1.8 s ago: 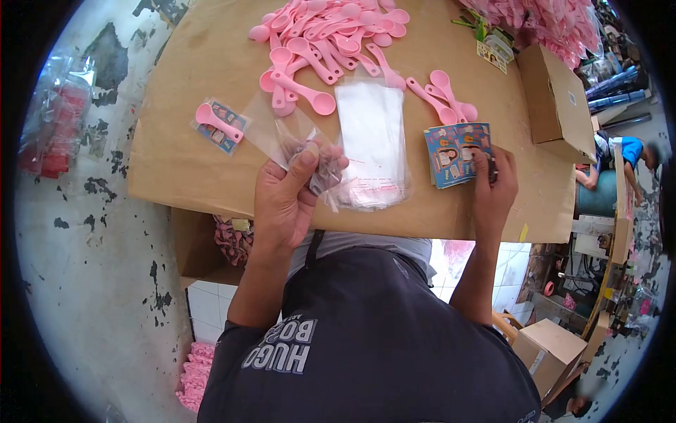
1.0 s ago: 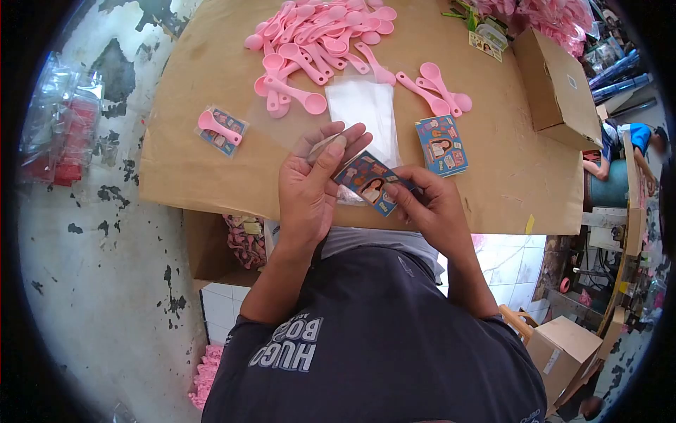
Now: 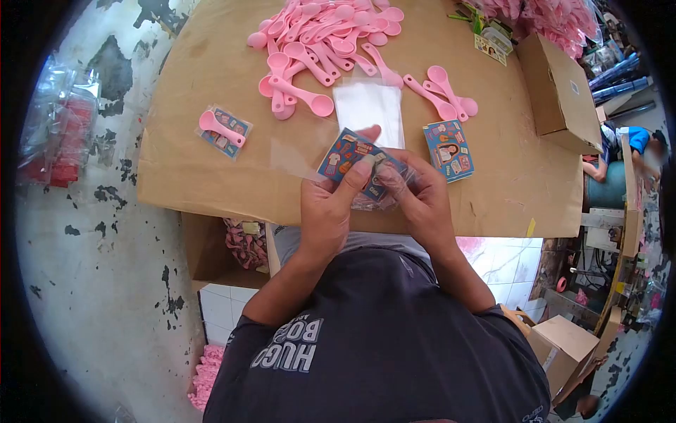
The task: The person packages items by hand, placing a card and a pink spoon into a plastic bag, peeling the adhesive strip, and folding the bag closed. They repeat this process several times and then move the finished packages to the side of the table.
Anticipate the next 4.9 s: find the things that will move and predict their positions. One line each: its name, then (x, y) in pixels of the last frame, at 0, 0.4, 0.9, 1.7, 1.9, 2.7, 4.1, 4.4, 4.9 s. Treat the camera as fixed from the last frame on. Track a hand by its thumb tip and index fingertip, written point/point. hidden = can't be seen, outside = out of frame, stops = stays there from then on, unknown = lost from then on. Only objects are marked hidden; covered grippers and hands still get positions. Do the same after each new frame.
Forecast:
clear plastic bag: (338, 167) (357, 178) (330, 170) (279, 179) stops
blue illustrated card: (359, 165) (367, 177) (316, 165) (263, 168) stops
pink plastic spoon: (448, 91) (448, 91) (448, 91) (438, 70) (429, 56) (417, 70) (436, 45) stops
left hand: (363, 156)/(364, 130) (351, 143)/(343, 102) (327, 141)/(340, 117) (249, 145)/(264, 132) (252, 141)/(266, 128) (247, 142)/(261, 126) (245, 146)/(257, 128) stops
right hand: (383, 168)/(376, 158) (386, 179)/(392, 182) (378, 174)/(394, 167) (431, 73)/(443, 73) (423, 57)/(434, 56) (416, 83)/(413, 59) (429, 48)/(422, 52) (428, 48)/(425, 58) (427, 50)/(423, 58)

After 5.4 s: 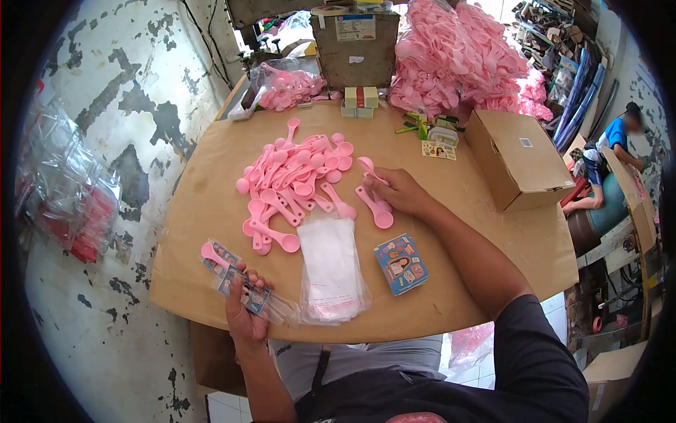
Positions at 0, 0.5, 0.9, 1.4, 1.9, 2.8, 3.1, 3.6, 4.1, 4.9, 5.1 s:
pink plastic spoon: (373, 172) (372, 172) (373, 171) (372, 171) (373, 169) (381, 164) stops
right hand: (367, 178)/(369, 185) (367, 177)/(368, 184) (367, 177)/(369, 185) (367, 177)/(370, 185) (368, 176)/(368, 181) (374, 167)/(371, 184) stops

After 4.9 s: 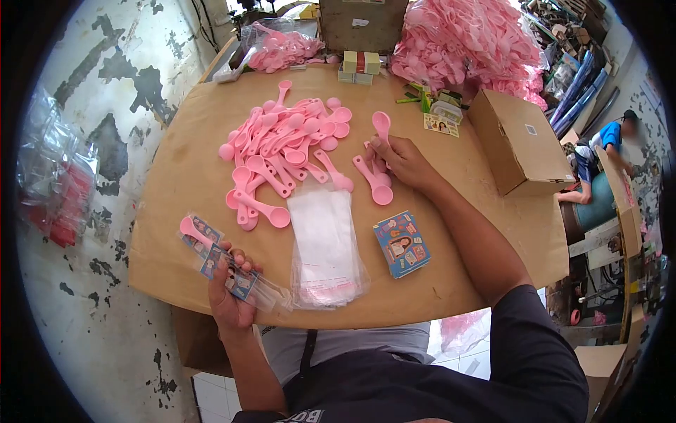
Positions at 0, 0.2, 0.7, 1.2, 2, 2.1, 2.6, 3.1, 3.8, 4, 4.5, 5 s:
clear plastic bag: (246, 282) (247, 282) (251, 278) (250, 275) (289, 292) (295, 292) (283, 283) (348, 337) (323, 315) (319, 324) (317, 334) (340, 342)
blue illustrated card: (229, 273) (230, 273) (236, 269) (235, 268) (278, 279) (285, 283) (272, 272) (327, 321) (324, 333) (321, 340) (316, 354) (331, 358)
pink plastic spoon: (383, 133) (386, 131) (393, 121) (347, 279) (286, 291) (285, 282) (271, 270) (331, 318) (323, 323) (319, 331) (315, 344) (335, 348)
left hand: (218, 259)/(227, 240) (218, 261)/(226, 242) (219, 264)/(226, 245) (210, 262)/(221, 243) (247, 273)/(273, 252) (258, 274)/(283, 256) (252, 264)/(280, 242) (276, 297)/(312, 263) (316, 313)/(319, 284) (314, 319)/(310, 282) (310, 336)/(301, 291) (338, 345)/(328, 297)
right hand: (375, 138)/(371, 155) (376, 138)/(373, 146) (389, 120)/(382, 127) (377, 288)/(369, 268) (320, 325)/(317, 297) (324, 316)/(327, 292) (330, 342)/(317, 338) (336, 340)/(322, 334) (350, 302)/(358, 269) (342, 295)/(353, 261) (321, 303)/(313, 294) (384, 286)/(378, 283)

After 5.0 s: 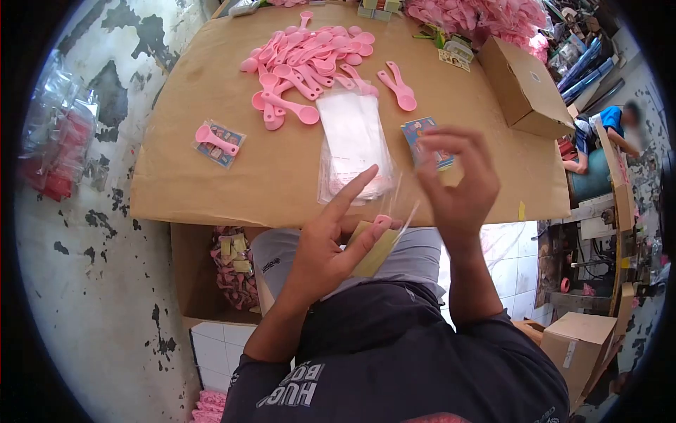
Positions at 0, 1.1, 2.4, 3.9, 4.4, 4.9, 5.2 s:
clear plastic bag: (380, 227) (377, 233) (195, 154) stops
blue illustrated card: (370, 249) (377, 239) (195, 155) stops
pink plastic spoon: (376, 234) (374, 224) (193, 153) stops
clear plastic bag: hidden hidden hidden (317, 139) (320, 158) (342, 169) (343, 162)
blue illustrated card: hidden hidden (425, 144) (438, 161) (398, 181) (396, 169) (395, 181)
left hand: (383, 224)/(373, 170) (350, 212)/(358, 210) (271, 153)/(271, 145) (346, 153)/(342, 129) (373, 177)/(374, 142) (378, 183)/(369, 147) (366, 174)/(377, 148)
right hand: (432, 150)/(431, 141) (416, 211)/(405, 210) (439, 141)/(452, 139) (459, 159)/(447, 158) (411, 180)/(399, 180) (412, 169)/(400, 168) (411, 179)/(399, 181)

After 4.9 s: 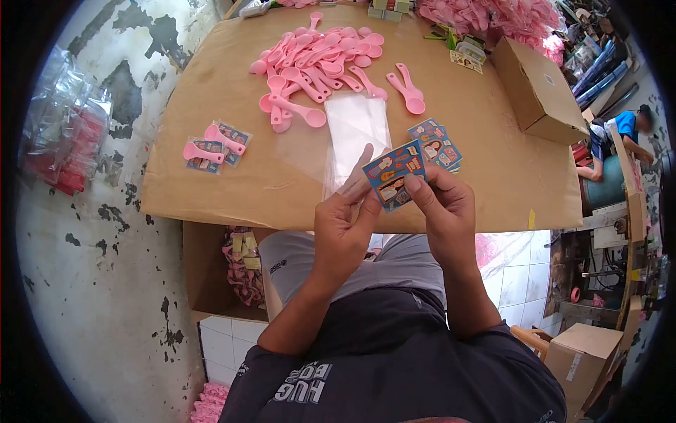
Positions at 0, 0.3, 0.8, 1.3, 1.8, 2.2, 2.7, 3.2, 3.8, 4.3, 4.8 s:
clear plastic bag: (343, 174) (343, 168) (335, 164) (338, 178) (354, 169) (302, 174) (321, 163) (326, 158) (338, 162) (358, 171) (355, 171)
blue illustrated card: (397, 176) (396, 187) (393, 200) (389, 194) (404, 193) (423, 176) (402, 169) (391, 175) (400, 178) (388, 198) (377, 178)
left hand: (379, 190)/(372, 152) (366, 180)/(378, 154) (374, 182)/(378, 147) (380, 196)/(374, 152) (374, 183)/(390, 158) (313, 159)/(327, 147) (324, 148)/(334, 125) (337, 151)/(347, 131) (346, 159)/(348, 128) (370, 170)/(383, 152) (389, 175)/(396, 157)
right hand: (413, 176)/(401, 174) (413, 186)/(401, 187) (412, 201)/(399, 199) (406, 197)/(397, 188) (418, 190)/(408, 193) (437, 173)/(427, 173) (410, 180)/(405, 172) (400, 181)/(397, 180) (413, 184)/(407, 182) (401, 205)/(397, 199) (411, 187)/(410, 179)

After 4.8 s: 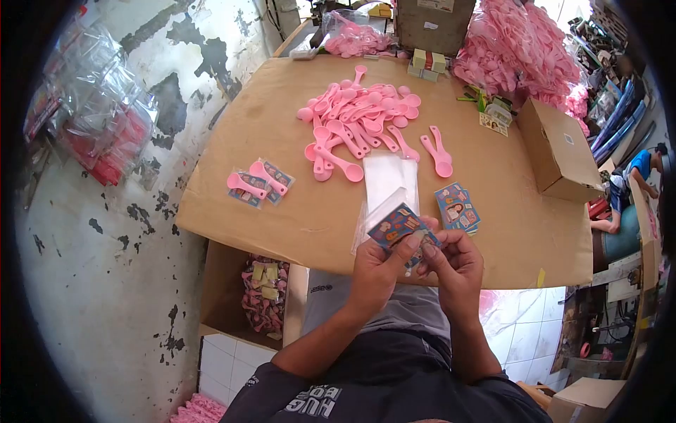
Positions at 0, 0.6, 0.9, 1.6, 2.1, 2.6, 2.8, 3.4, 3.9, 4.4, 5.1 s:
pink plastic spoon: (440, 148) (440, 148) (440, 148) (440, 148) (440, 148) (440, 148) (440, 148) (430, 143) (463, 145) (428, 244) (397, 245)
clear plastic bag: (386, 227) (398, 247) (388, 239) (385, 241) (364, 233) (324, 232) (324, 234) (326, 229) (325, 231) (317, 231) (325, 219)
blue illustrated card: (404, 236) (393, 242) (386, 241) (382, 238) (359, 228) (314, 225) (312, 229) (316, 226) (314, 227) (304, 226) (312, 211)
left hand: (413, 235)/(422, 219) (398, 215)/(392, 179) (395, 220)/(392, 187) (406, 237)/(411, 206) (367, 214)/(380, 204) (310, 210)/(324, 197) (310, 214)/(323, 202) (318, 214)/(330, 202) (315, 217)/(329, 203) (292, 212)/(307, 196) (310, 206)/(330, 183)
right hand: (431, 245)/(431, 239) (417, 252)/(414, 249) (412, 252)/(417, 255) (395, 257)/(414, 240) (402, 277)/(401, 268) (469, 178)/(461, 176) (448, 156)/(447, 140) (425, 143)/(426, 137) (458, 127)/(458, 115) (455, 246)/(459, 242) (435, 254)/(430, 246)

